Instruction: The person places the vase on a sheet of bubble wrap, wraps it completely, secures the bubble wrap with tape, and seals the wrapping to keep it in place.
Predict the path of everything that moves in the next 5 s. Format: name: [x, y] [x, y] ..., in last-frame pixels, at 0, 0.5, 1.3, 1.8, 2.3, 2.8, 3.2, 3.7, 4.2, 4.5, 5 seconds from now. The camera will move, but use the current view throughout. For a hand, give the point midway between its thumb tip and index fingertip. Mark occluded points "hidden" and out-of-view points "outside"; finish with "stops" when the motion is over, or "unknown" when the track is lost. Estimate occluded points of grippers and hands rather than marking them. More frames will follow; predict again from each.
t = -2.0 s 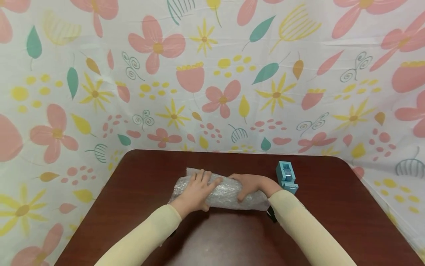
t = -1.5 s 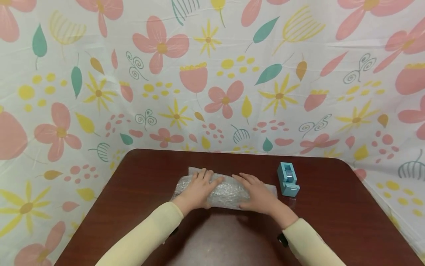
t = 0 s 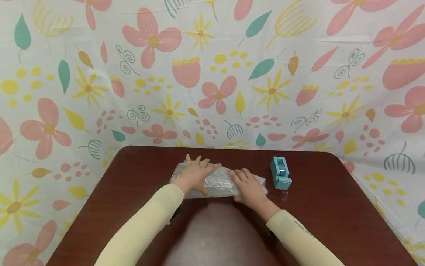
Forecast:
vase in clear bubble wrap: [218, 182] [216, 179] [214, 176] [214, 174] [215, 181] [214, 187] [215, 185] [216, 183] [217, 185] [216, 187] [220, 186]
left hand: [221, 179] [217, 185] [217, 189] [216, 180] [216, 183] [213, 187] [214, 188] [216, 183] [216, 184] [215, 185] [212, 183]
right hand: [238, 185] [237, 183] [238, 178] [238, 176] [237, 181] [234, 187] [234, 184] [238, 177] [238, 179] [220, 190] [233, 172]

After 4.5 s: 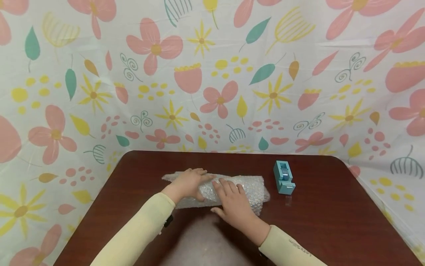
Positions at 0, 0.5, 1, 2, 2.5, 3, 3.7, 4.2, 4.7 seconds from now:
left hand: [217, 189] [214, 187] [212, 181] [211, 181] [208, 179] [208, 179] [209, 189] [208, 193] [214, 203]
right hand: [221, 194] [235, 176] [236, 185] [235, 186] [233, 185] [232, 185] [234, 184] [236, 194] [241, 188]

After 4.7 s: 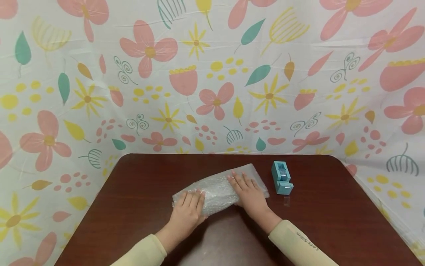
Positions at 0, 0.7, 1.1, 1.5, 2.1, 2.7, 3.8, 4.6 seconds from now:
vase in clear bubble wrap: [220, 191] [213, 195] [213, 196] [209, 194] [214, 198] stops
left hand: [212, 205] [210, 192] [219, 198] [225, 205] [235, 209] stops
right hand: [239, 190] [236, 185] [232, 180] [226, 177] stops

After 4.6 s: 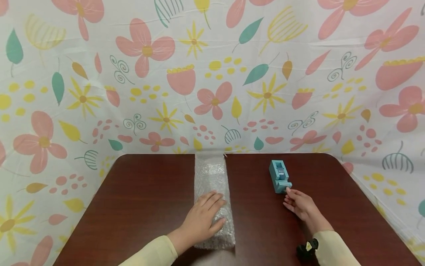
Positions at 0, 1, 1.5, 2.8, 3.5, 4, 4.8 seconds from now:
strip of clear tape: [286, 194] [270, 198] [225, 179] [222, 180] [223, 183] [226, 183] hidden
right hand: [292, 188] [277, 198] [236, 181] [227, 182] [230, 185] [234, 184] [234, 193]

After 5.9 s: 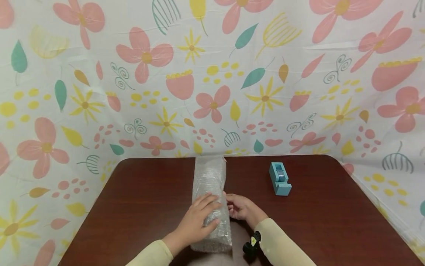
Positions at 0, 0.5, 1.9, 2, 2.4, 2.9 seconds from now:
vase in clear bubble wrap: [211, 202] [208, 202] [216, 199] [217, 197] [221, 193] [222, 191]
left hand: [229, 212] [224, 212] [213, 202] [214, 201] [218, 197] [218, 195]
right hand: [230, 196] [227, 196] [233, 200] [234, 198] [238, 194] [239, 192]

